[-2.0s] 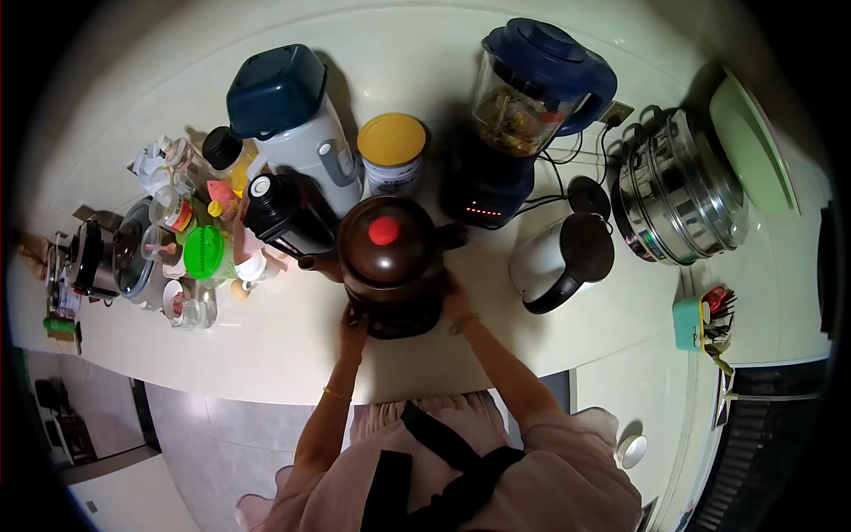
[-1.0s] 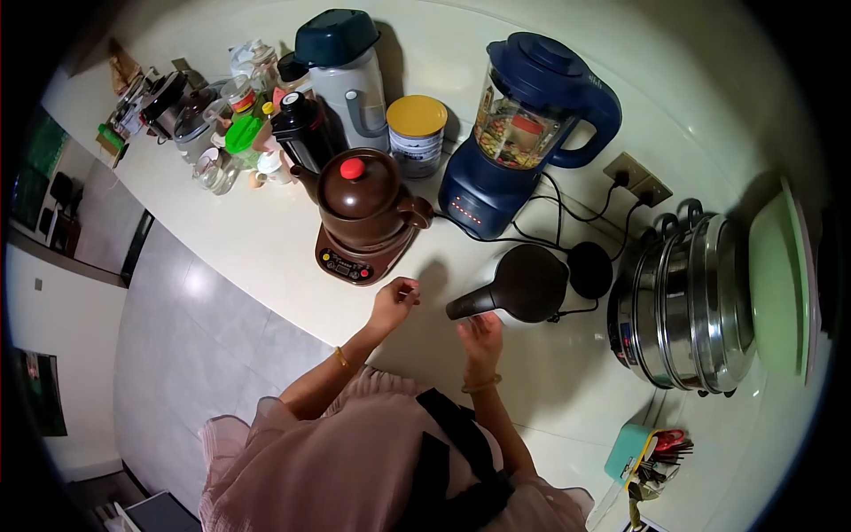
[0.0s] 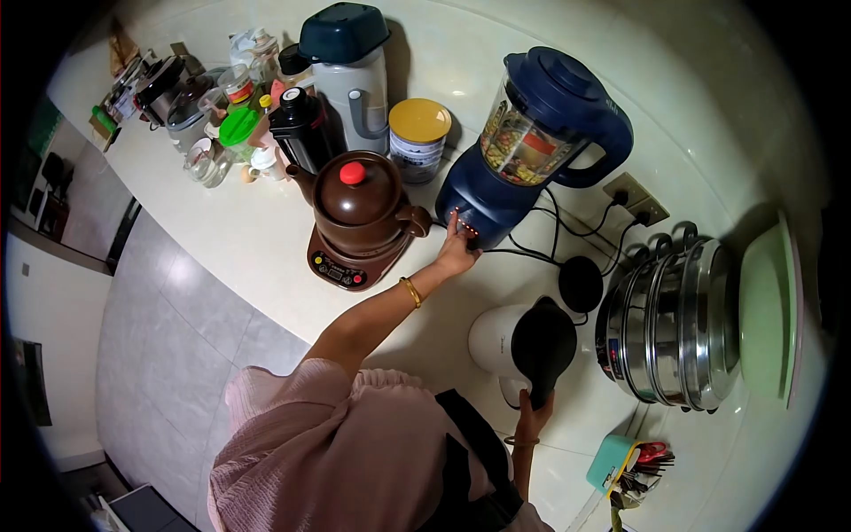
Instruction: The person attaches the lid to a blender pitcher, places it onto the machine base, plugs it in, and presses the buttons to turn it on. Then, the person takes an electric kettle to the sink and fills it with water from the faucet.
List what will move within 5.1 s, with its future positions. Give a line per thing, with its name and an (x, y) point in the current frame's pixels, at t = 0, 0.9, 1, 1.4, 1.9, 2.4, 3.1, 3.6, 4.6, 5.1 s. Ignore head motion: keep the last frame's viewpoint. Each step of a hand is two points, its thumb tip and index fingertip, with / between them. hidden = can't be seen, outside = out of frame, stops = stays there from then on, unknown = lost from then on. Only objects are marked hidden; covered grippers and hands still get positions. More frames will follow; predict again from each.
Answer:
left hand: (480, 253)/(472, 237) (477, 255)/(472, 233) (476, 257)/(472, 235) (474, 261)/(469, 238) (483, 271)/(478, 248) (482, 270)/(476, 245) (485, 266)/(477, 243) (473, 268)/(467, 241) (446, 297)/(446, 299) (430, 315)/(431, 320)
right hand: (523, 392)/(536, 386) (525, 391)/(536, 380) (525, 392)/(536, 381) (526, 390)/(535, 382) (525, 389)/(537, 380) (525, 389)/(537, 381) (524, 391)/(535, 384) (523, 389)/(534, 384) (519, 392)/(536, 390) (512, 404)/(534, 390)

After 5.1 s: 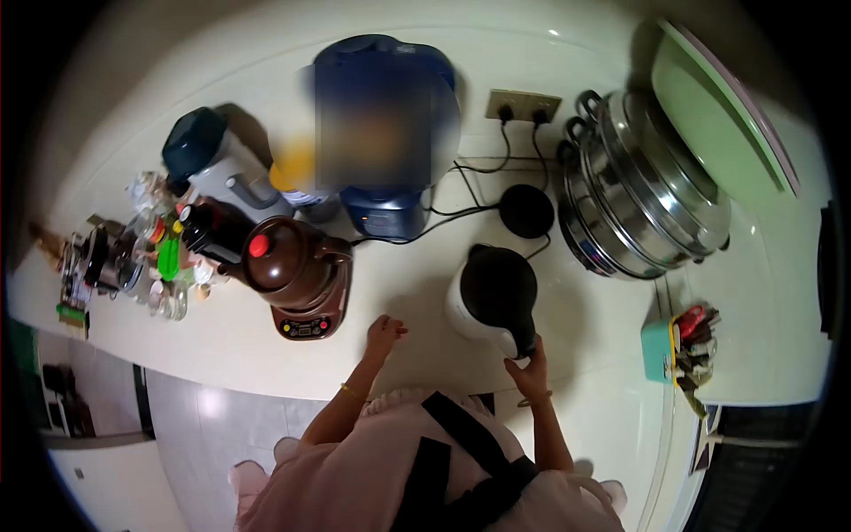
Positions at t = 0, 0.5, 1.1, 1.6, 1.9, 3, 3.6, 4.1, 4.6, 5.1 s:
white electric kettle with dark lid: (492, 294) (491, 295) (490, 295) (476, 297) (468, 302) (459, 299) (425, 344) (459, 487) outside outside
black power cord with plug: (540, 249) (540, 249) (527, 255) (507, 225) (476, 241) (474, 253) stops
left hand: (395, 320)/(401, 324) (437, 340)/(444, 345) (516, 369)/(518, 344) (483, 376)/(479, 359) (464, 373)/(461, 351) (445, 363)/(442, 347) (378, 382)/(381, 367) (397, 494)/(416, 482) outside outside
right hand: (509, 358)/(523, 333) (543, 270)/(550, 258) (542, 244)/(541, 239) (528, 239)/(524, 234) (493, 240)/(487, 239) (522, 332)/(518, 338) (463, 404)/(451, 403) (486, 486)/(486, 468) outside outside

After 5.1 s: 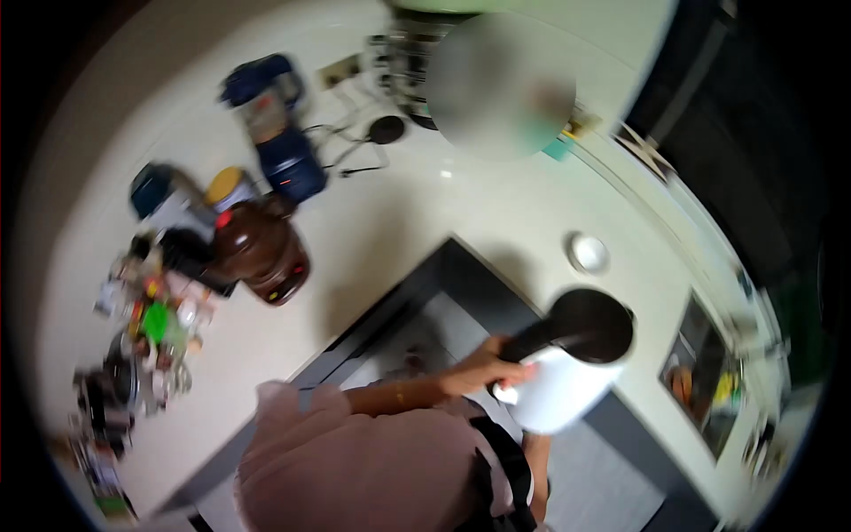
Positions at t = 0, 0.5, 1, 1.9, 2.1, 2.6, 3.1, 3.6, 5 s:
white electric kettle with dark lid: (566, 362) (552, 322) (593, 337) (719, 328) (719, 328) (719, 339) (720, 337) (735, 351) (740, 384)
left hand: (530, 372)/(523, 372) (515, 332)/(510, 340) (553, 311)/(559, 340) (715, 326)/(706, 320) (724, 332)/(717, 322) (728, 343)/(724, 333) (730, 339)/(726, 330) (733, 351)/(732, 340) (739, 388)/(740, 383)
right hand: (549, 386)/(538, 376) (556, 451)/(553, 444) (568, 456)/(565, 449) (637, 459)/(634, 453) (642, 467)/(640, 462) (673, 482)/(672, 479) (685, 475)/(682, 472) (750, 383)/(741, 376) (740, 382)/(746, 372)

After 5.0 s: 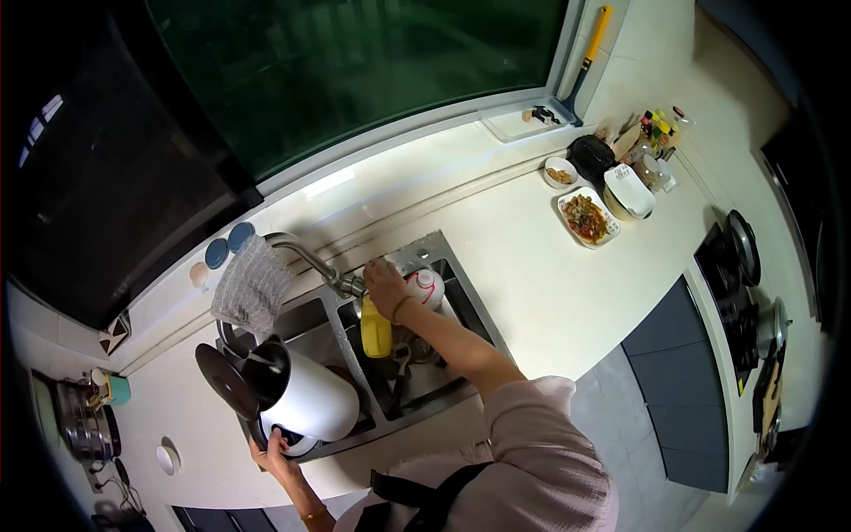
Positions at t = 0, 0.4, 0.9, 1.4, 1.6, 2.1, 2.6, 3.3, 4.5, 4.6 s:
white electric kettle with dark lid: (295, 395) (297, 398) (296, 403) (301, 397) (303, 388) (304, 373) (310, 392) (295, 401) (295, 410) (296, 410)
left hand: (274, 430)/(268, 425) (272, 429)/(267, 426) (271, 432)/(267, 430) (276, 428)/(272, 423) (276, 421)/(276, 416) (290, 410)/(278, 394) (296, 424)/(278, 417) (281, 424)/(276, 424) (286, 433)/(280, 430) (286, 433)/(281, 429)
right hand: (375, 295)/(368, 270) (414, 370)/(411, 350) (468, 425)/(472, 414) (456, 442)/(469, 423) (458, 445)/(469, 424) (456, 451)/(469, 423) (459, 451)/(469, 425) (458, 448)/(469, 419) (395, 394)/(396, 381) (378, 381)/(379, 376)

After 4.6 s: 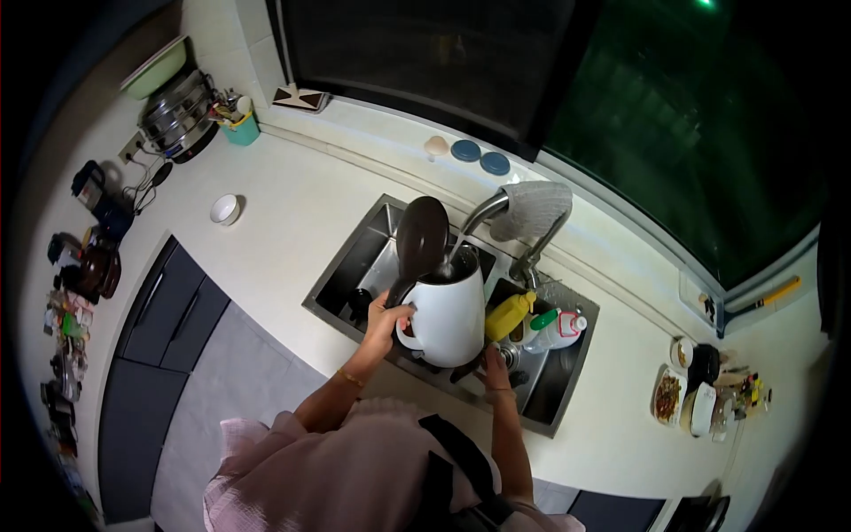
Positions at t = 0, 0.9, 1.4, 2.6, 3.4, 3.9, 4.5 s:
left hand: (410, 311)/(409, 304) (423, 319)/(419, 316) (423, 322)/(418, 321) (426, 317)/(423, 313) stops
right hand: (487, 350)/(484, 348) (485, 340)/(476, 336) (479, 364)/(479, 343) (507, 414)/(518, 408) (509, 410)/(517, 405) stops

